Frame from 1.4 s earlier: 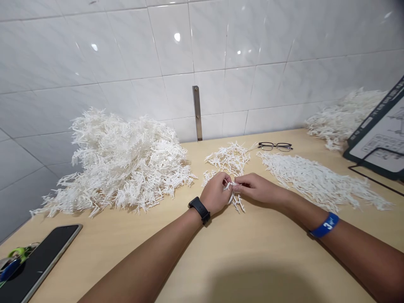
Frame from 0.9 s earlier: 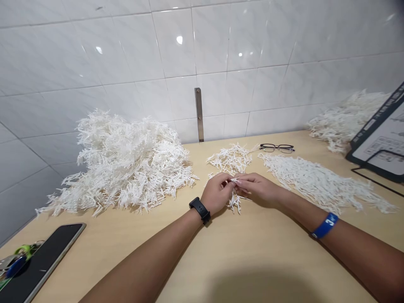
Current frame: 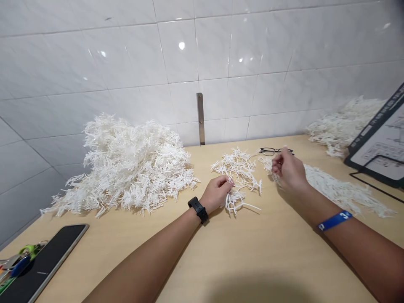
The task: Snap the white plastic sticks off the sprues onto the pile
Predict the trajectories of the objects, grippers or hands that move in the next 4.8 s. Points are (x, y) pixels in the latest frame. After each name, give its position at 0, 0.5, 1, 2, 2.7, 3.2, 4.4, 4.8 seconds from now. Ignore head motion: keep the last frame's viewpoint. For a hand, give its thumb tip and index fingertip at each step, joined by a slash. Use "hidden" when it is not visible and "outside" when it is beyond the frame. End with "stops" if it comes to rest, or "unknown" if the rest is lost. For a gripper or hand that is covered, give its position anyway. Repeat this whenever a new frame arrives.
small white plastic sprue: (234, 199) (232, 200) (235, 205) (231, 197) (227, 192) (231, 193) hidden hidden
tangled bunch of white plastic sprues: (235, 165) (235, 165) (235, 165) (235, 165) (235, 165) (228, 165) (232, 165) (244, 163)
left hand: (233, 182)/(231, 189) (232, 186)/(232, 194) (238, 192)/(237, 199) (229, 180)/(231, 186) (223, 175)/(226, 177) (229, 178)/(233, 180) (213, 169)/(221, 174) (219, 170)/(227, 170)
right hand: (280, 148)/(276, 161) (235, 186)/(249, 190) (235, 189)/(248, 197) (249, 169)/(246, 166) (244, 172)/(252, 160) (236, 182)/(229, 168) (233, 184)/(228, 188) (255, 160)/(251, 165)

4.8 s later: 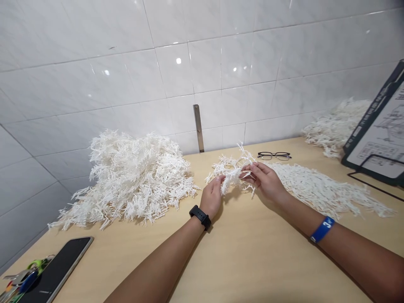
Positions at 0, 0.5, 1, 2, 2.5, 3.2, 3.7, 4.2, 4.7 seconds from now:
tangled bunch of white plastic sprues: (235, 171) (265, 168) (250, 168) (241, 171) (248, 167) (263, 156) (267, 152) (245, 156) (230, 164)
left hand: (218, 177)/(226, 177) (236, 198)/(237, 191) (233, 197)/(234, 190) (232, 193)/(226, 203) (231, 192)/(226, 202) (226, 192)/(227, 184) (230, 189)/(223, 177) (223, 182)/(217, 176) (226, 182)/(221, 174)
right hand: (251, 166)/(248, 170) (260, 163)/(265, 166) (254, 169)/(260, 173) (260, 160)/(259, 168) (266, 156)/(266, 166) (284, 150)/(280, 160) (295, 146)/(291, 157) (261, 160)/(265, 161) (243, 177)/(239, 170)

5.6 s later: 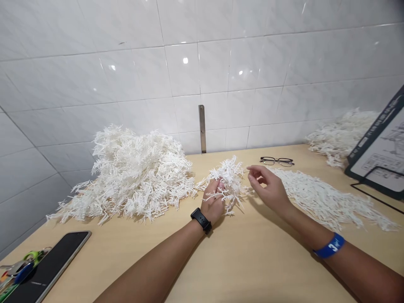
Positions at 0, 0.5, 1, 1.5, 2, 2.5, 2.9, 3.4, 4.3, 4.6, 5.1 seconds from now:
tangled bunch of white plastic sprues: (229, 178) (230, 182) (229, 183) (225, 189) stops
right hand: (250, 177)/(247, 173) (245, 178)/(246, 179) (237, 189)/(242, 198) (233, 197)/(243, 208) (237, 189)/(242, 196) (238, 187)/(239, 190) (242, 183)/(245, 192) (243, 179)/(242, 177) (241, 185)/(244, 194) (242, 183)/(247, 194) (240, 183)/(238, 179)

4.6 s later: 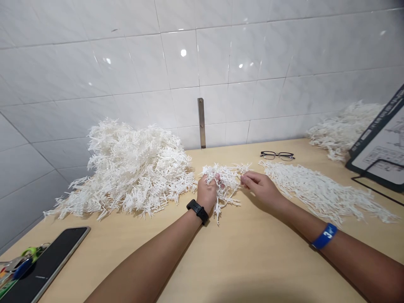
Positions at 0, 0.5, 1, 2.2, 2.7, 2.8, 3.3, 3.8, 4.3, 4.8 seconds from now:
tangled bunch of white plastic sprues: (223, 181) (226, 182) (227, 183) (228, 182) (229, 182) (228, 182) (227, 182) (230, 183) (234, 185) (241, 193)
left hand: (221, 173)/(217, 180) (229, 177)/(226, 182) (227, 179)/(224, 183) (227, 178)/(221, 182) (228, 179)/(221, 182) (226, 176)/(219, 181) (227, 178)/(223, 183) (229, 180)/(226, 186) (237, 189)/(234, 193) (244, 200)/(240, 202)
right hand: (242, 177)/(248, 189) (241, 177)/(238, 173) (243, 176)/(244, 184) (247, 178)/(243, 178) (249, 175)/(246, 176) (251, 174)/(249, 175) (238, 183)/(244, 191) (243, 176)/(250, 188) (244, 174)/(243, 178) (243, 176)/(244, 181)

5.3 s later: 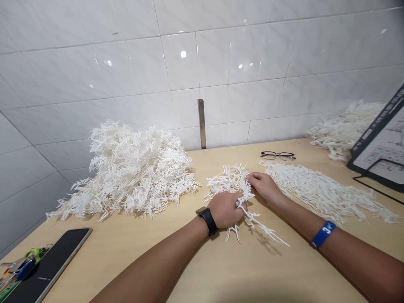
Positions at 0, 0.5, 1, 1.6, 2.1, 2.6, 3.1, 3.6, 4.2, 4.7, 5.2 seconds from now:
tangled bunch of white plastic sprues: (244, 194) (244, 194) (245, 198) (235, 188) (233, 188) (235, 189) (236, 189) (233, 189) stops
left hand: (243, 205)/(241, 210) (240, 204)/(240, 210) (242, 206)/(238, 212) (234, 190)/(231, 197) (234, 188)/(233, 194) (239, 194)/(235, 200) (238, 193)/(234, 200) (237, 190)/(234, 197) (233, 185)/(229, 194) stops
right hand: (246, 178)/(248, 184) (249, 177)/(250, 184) (277, 160)/(275, 163) (256, 175)/(255, 181) (244, 182)/(239, 178) (240, 185)/(234, 175) (243, 180)/(250, 189) (241, 181)/(251, 192) (249, 176)/(252, 184) (241, 183)/(244, 188) (243, 187)/(246, 190)

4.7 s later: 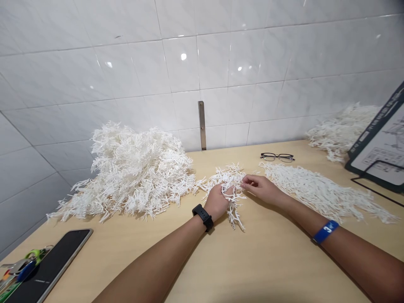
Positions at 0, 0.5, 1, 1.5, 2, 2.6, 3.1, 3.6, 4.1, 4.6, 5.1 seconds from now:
right hand: (241, 184)/(245, 189) (243, 188)/(246, 191) (244, 185)/(242, 187) (243, 184)/(242, 186) (249, 184)/(246, 187) (252, 179)/(250, 182) (254, 177)/(253, 181) (279, 168)/(275, 171) (268, 176)/(264, 179) (241, 184)/(235, 181) (242, 187)/(242, 191)

